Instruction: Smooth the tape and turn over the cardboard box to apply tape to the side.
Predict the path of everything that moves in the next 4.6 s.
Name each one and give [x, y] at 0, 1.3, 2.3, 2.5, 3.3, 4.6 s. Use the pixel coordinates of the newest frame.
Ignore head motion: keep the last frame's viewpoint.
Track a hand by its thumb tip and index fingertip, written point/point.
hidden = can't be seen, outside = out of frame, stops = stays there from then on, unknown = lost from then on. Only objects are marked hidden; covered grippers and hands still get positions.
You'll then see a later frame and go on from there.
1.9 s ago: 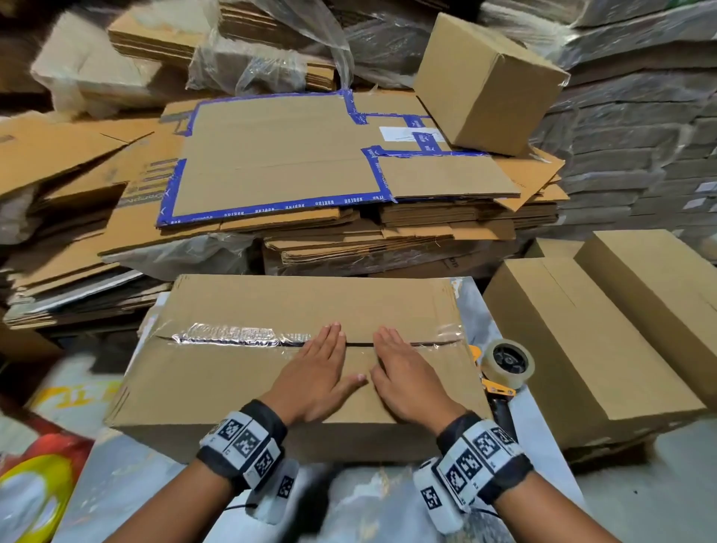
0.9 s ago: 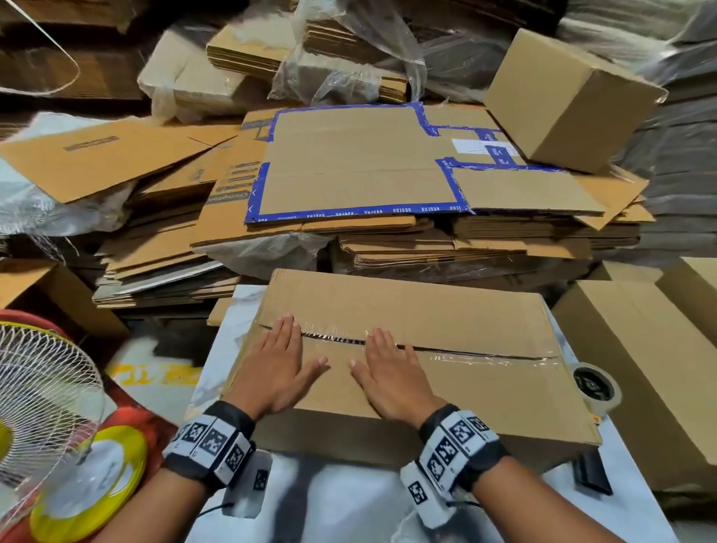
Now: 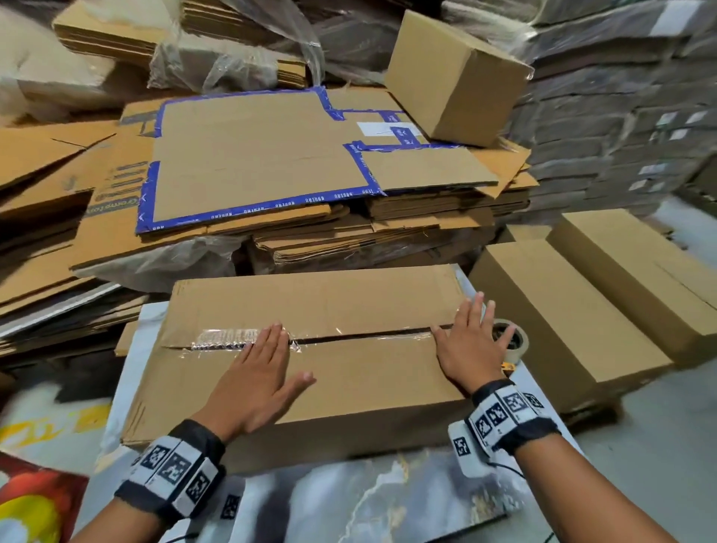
long brown cardboard box: [314, 358] [291, 351] [355, 356] [363, 356] [345, 345] [329, 357]
orange and black tape dispenser: [513, 347] [513, 347] [513, 347] [513, 347] [502, 360] [375, 379]
left hand: [311, 376]/[287, 329] [172, 338]/[144, 314] [309, 442]/[272, 423] [369, 437]/[320, 407] [443, 409]/[400, 376] [330, 419]/[331, 415]
right hand: [437, 324]/[466, 301] [339, 384]/[323, 337] [425, 381]/[408, 338] [430, 349]/[421, 322] [474, 388]/[474, 399] [408, 455]/[439, 465]

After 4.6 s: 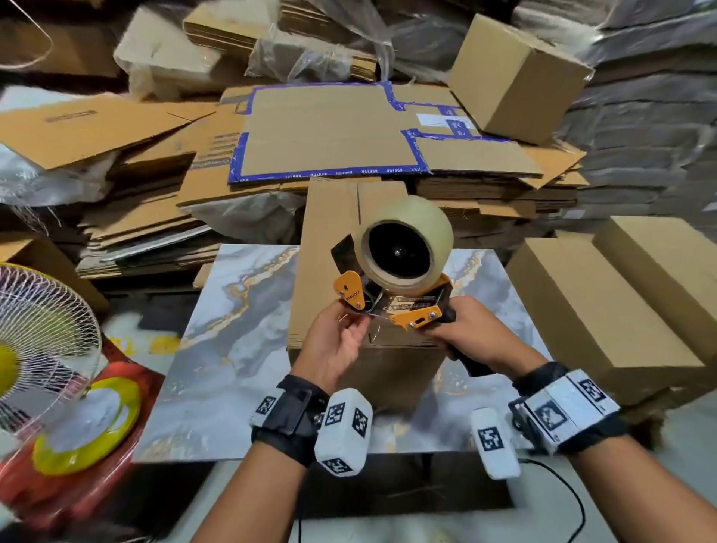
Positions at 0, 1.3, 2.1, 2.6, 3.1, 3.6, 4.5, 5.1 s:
orange and black tape dispenser: [398, 274] [341, 305] [336, 308] [329, 307] [372, 305] [384, 305] [431, 310] [457, 318]
left hand: [361, 301]/[362, 299] [257, 337]/[260, 336] [258, 355]/[260, 357] [280, 347]/[296, 350] [284, 332]/[293, 355] [349, 373]/[338, 342] [393, 367]/[395, 343] [430, 378]/[430, 367]
right hand: [414, 327]/[437, 340] [367, 338]/[401, 333] [366, 339]/[384, 336] [366, 339]/[381, 340] [420, 335]/[439, 329] [430, 334]/[452, 332] [489, 331]/[510, 324] [513, 338]/[539, 333]

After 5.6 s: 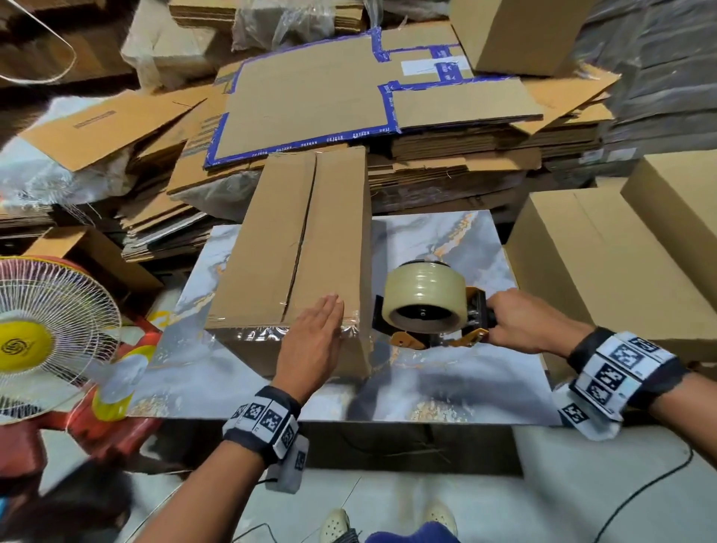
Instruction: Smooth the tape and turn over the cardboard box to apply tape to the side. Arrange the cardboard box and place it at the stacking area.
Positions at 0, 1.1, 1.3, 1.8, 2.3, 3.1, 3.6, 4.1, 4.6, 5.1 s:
orange and black tape dispenser: [431, 308] [450, 316] [454, 323] [444, 318] stops
left hand: [339, 339]/[336, 307] [355, 338]/[335, 306] [355, 337]/[336, 307] [351, 355]/[337, 305] [320, 366]/[336, 308] [316, 311]/[315, 270] [293, 296]/[300, 265] [288, 296]/[296, 263] [296, 286]/[292, 256] [248, 304]/[263, 266]
right hand: [479, 333]/[500, 330] [442, 359]/[449, 363] [432, 352]/[445, 364] [402, 288]/[399, 296] [363, 292]/[368, 281] [369, 280]/[372, 267] [330, 299]/[346, 301] [324, 313]/[359, 297] [324, 299]/[351, 270] [283, 302]/[309, 263]

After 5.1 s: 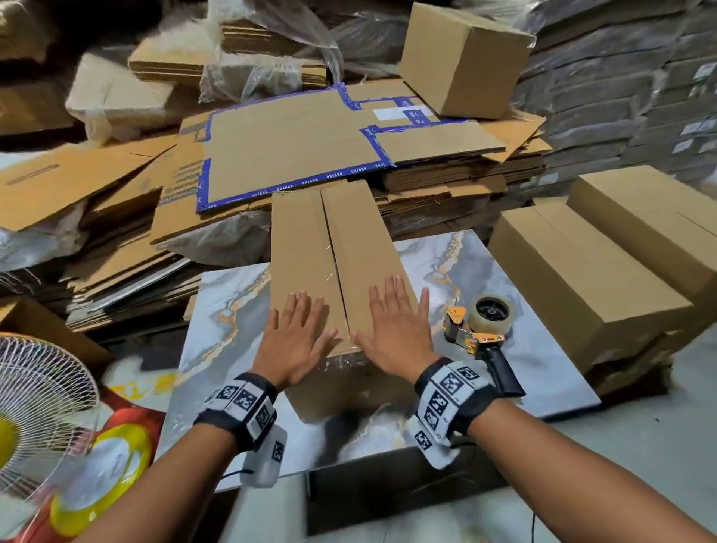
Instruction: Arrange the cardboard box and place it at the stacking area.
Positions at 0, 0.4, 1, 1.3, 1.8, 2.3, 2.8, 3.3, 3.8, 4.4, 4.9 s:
left hand: [332, 329]/[318, 294] [332, 319]/[308, 290] [338, 346]/[319, 300] [351, 354]/[329, 311] [297, 333]/[281, 312] [285, 346]/[244, 368] [327, 362]/[279, 376] [290, 349]/[247, 370] [252, 340]/[209, 363] [290, 379]/[261, 396] [281, 350]/[245, 375]
right hand: [356, 325]/[371, 283] [387, 324]/[405, 279] [361, 338]/[357, 314] [364, 353]/[367, 329] [368, 353]/[361, 314] [375, 332]/[356, 306] [376, 332]/[353, 307] [377, 328]/[354, 304] [380, 330]/[353, 306] [378, 328]/[354, 305] [380, 321]/[355, 303]

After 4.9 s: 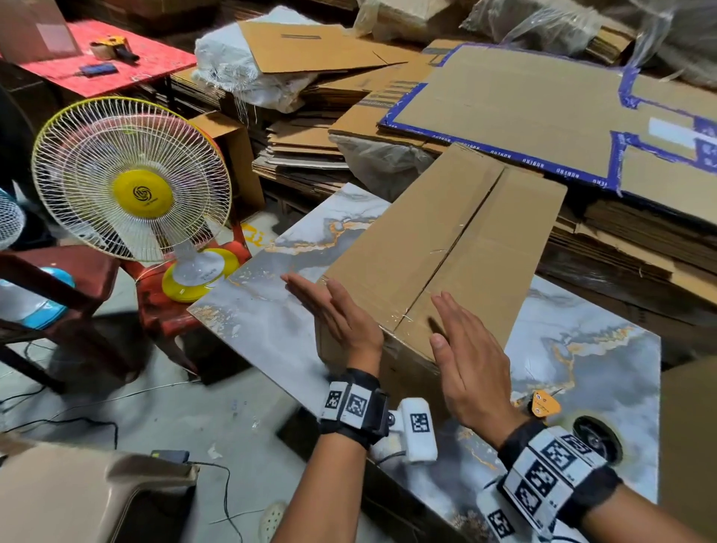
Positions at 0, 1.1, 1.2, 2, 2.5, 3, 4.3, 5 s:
left hand: [328, 279]/[291, 276] [352, 296]/[298, 286] [338, 293]/[288, 284] [400, 343]/[413, 278] [400, 353]/[408, 285] [400, 346]/[408, 287] stops
right hand: [437, 332]/[432, 295] [417, 342]/[432, 298] [410, 347]/[429, 303] [426, 354]/[443, 338] [434, 385]/[443, 332] [489, 407]/[463, 343] [464, 376]/[465, 344] [459, 386]/[464, 343]

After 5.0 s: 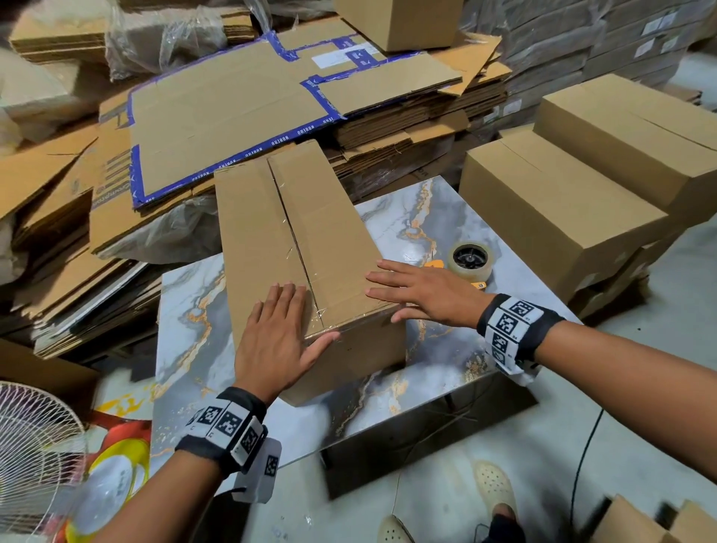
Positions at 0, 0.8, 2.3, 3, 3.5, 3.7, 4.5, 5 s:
long brown cardboard box: [303, 263] [303, 263] [303, 263] [303, 263] [304, 261] [302, 260] [274, 297] [261, 299]
left hand: [335, 329]/[297, 294] [333, 330]/[298, 297] [334, 329]/[298, 296] [335, 329]/[297, 297] [285, 307]/[252, 285] [264, 318]/[240, 296] [298, 311]/[293, 308] [250, 331]/[241, 336]
right hand: [389, 311]/[365, 286] [414, 268]/[408, 250] [436, 237]/[409, 226] [384, 287]/[400, 263] [363, 285]/[383, 245] [363, 328]/[370, 255] [360, 257]/[344, 244] [334, 305]/[301, 282]

